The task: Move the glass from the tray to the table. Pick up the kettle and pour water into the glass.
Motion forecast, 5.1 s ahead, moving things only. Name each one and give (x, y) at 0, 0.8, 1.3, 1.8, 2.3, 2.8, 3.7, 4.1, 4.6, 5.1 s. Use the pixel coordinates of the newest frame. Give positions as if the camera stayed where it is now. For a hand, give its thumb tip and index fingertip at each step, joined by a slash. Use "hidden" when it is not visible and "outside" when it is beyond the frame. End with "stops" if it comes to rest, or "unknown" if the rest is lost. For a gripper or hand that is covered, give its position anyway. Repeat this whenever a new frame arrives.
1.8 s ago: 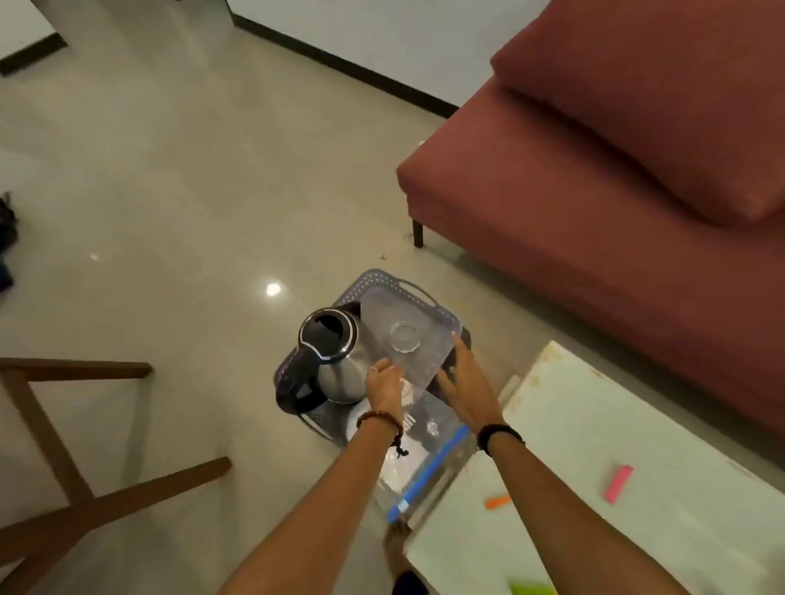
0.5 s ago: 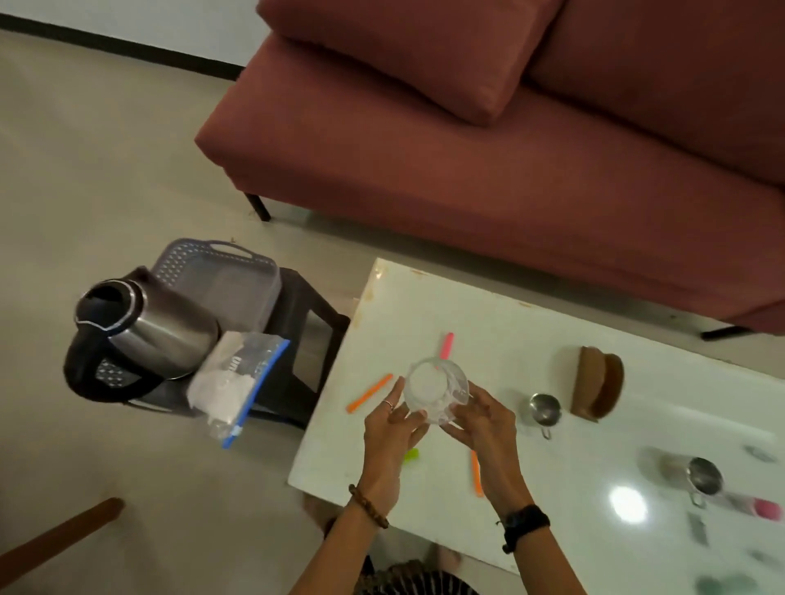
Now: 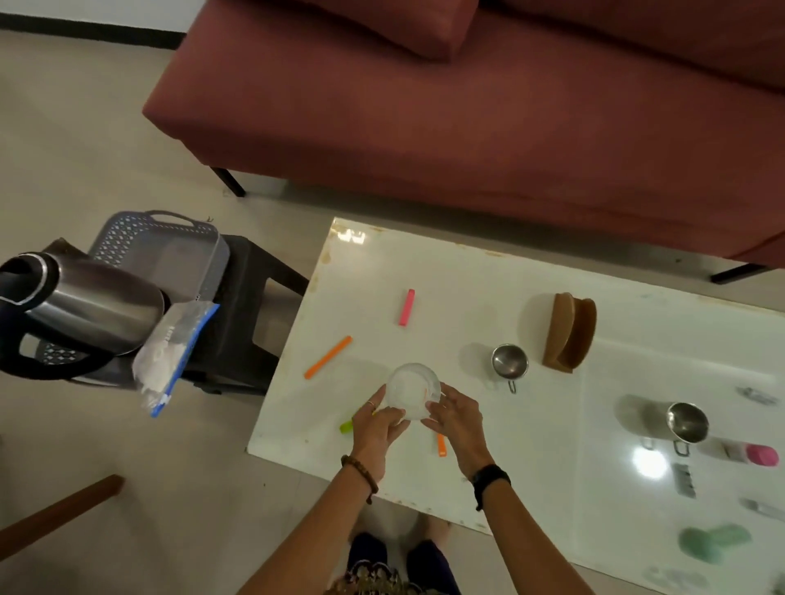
clear drinking glass: (412, 390) (391, 356) stops
steel electric kettle with black handle: (76, 309) (76, 309) (76, 309) (76, 309) (82, 289) outside (422, 431) (434, 437) (419, 427) (422, 432)
left hand: (405, 415)/(391, 391) (383, 379)/(373, 362) (296, 399)/(301, 397) (56, 423)/(66, 417) (49, 367)/(58, 369) (18, 370)/(23, 361) (336, 397)/(336, 389) (379, 378)/(361, 341) (380, 375)/(366, 334) (382, 376)/(368, 336)
right hand: (428, 405)/(426, 386) (405, 368)/(411, 355) (353, 390)/(349, 384) (26, 374)/(31, 368) outside/(26, 312) outside (403, 439)/(426, 449) (419, 430)/(430, 435) (398, 413)/(408, 416) (398, 413)/(407, 413)

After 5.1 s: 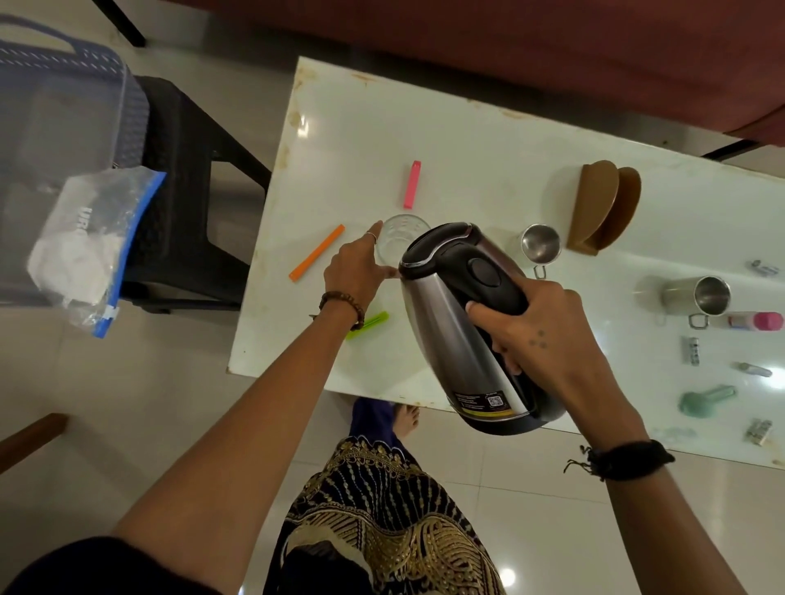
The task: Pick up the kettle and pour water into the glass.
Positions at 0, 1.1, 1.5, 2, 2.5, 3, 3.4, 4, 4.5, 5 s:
steel electric kettle with black handle: (475, 326) (486, 334) (485, 332) (481, 330) (482, 326) (484, 325) (491, 329) (488, 322) stops
right hand: (470, 301)/(475, 302) (479, 309)/(495, 321) (479, 304)/(490, 313) (479, 304)/(486, 313) (477, 301)/(486, 309) (477, 298)/(485, 304) (485, 302)/(491, 301) (475, 295)/(486, 303) (478, 294)/(493, 307) (474, 296)/(490, 309)

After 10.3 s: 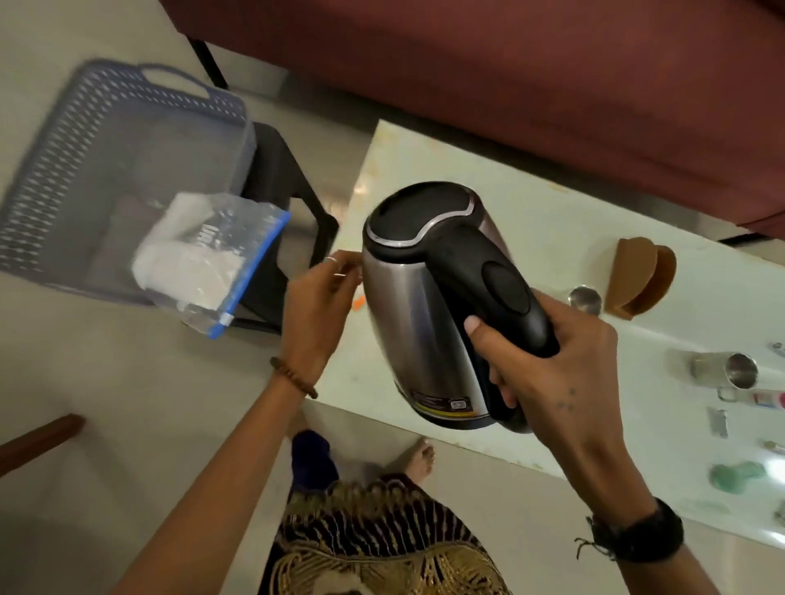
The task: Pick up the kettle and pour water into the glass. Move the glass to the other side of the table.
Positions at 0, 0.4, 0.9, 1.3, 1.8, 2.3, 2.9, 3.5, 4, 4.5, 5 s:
clear drinking glass: hidden (466, 298) (466, 298) (466, 298) (466, 298) (466, 298) (452, 294) (512, 293) (739, 299) (724, 289) (710, 287)
steel electric kettle with black handle: (450, 303) (173, 138) (102, 124) (120, 175) (94, 184) stops
left hand: (354, 268)/(360, 268) (27, 207)/(25, 179) outside outside outside (398, 327)/(398, 324) (465, 321)/(451, 260) (533, 322)/(540, 261) (781, 340)/outside (752, 311)/(740, 270) (729, 306)/(721, 266)
right hand: (466, 320)/(471, 321) outside/(30, 101) outside outside outside/(9, 217) (419, 317)/(418, 309) (457, 319)/(480, 268) (518, 318)/(547, 257) (771, 334)/outside (742, 315)/(770, 268) (722, 311)/(749, 268)

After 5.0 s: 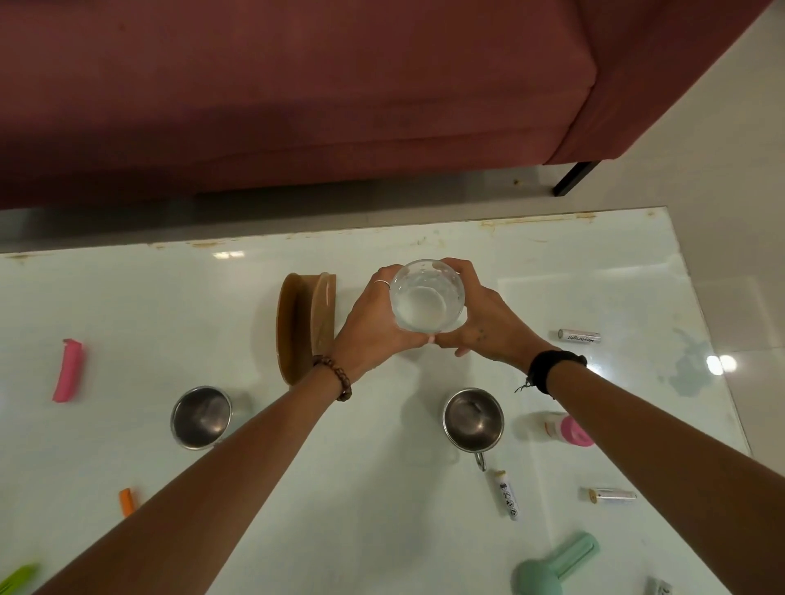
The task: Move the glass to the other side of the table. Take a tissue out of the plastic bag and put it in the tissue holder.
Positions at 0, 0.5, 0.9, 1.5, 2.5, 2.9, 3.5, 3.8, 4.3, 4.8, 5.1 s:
left hand: (434, 324)/(411, 268) (400, 353)/(383, 307) outside outside outside outside outside outside outside outside outside
right hand: (422, 337)/(432, 262) (406, 367)/(400, 312) outside outside outside outside outside outside outside outside outside

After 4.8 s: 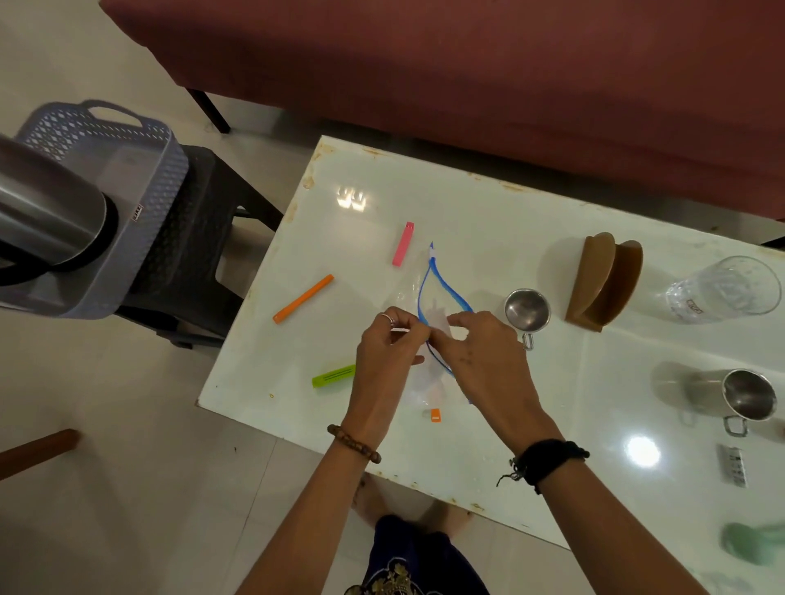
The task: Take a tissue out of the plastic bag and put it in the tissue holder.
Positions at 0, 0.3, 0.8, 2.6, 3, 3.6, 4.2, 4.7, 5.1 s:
clear plastic bag with blue zipper: (435, 321) (438, 340) (464, 336) (448, 332) stops
white paper tissue: hidden hidden (491, 336) (492, 344) (512, 347) (496, 356) (503, 361) (530, 388) (530, 384)
left hand: (421, 325)/(426, 329) (382, 330)/(384, 324) (381, 343)/(402, 343) unknown
right hand: (431, 322)/(442, 328) (468, 347)/(476, 362) (489, 353)/(484, 349) (551, 374)/(515, 357) (522, 342)/(520, 317) (542, 306)/(530, 312) (554, 313)/(558, 294) (546, 343)/(569, 310) (570, 344)/(565, 357)

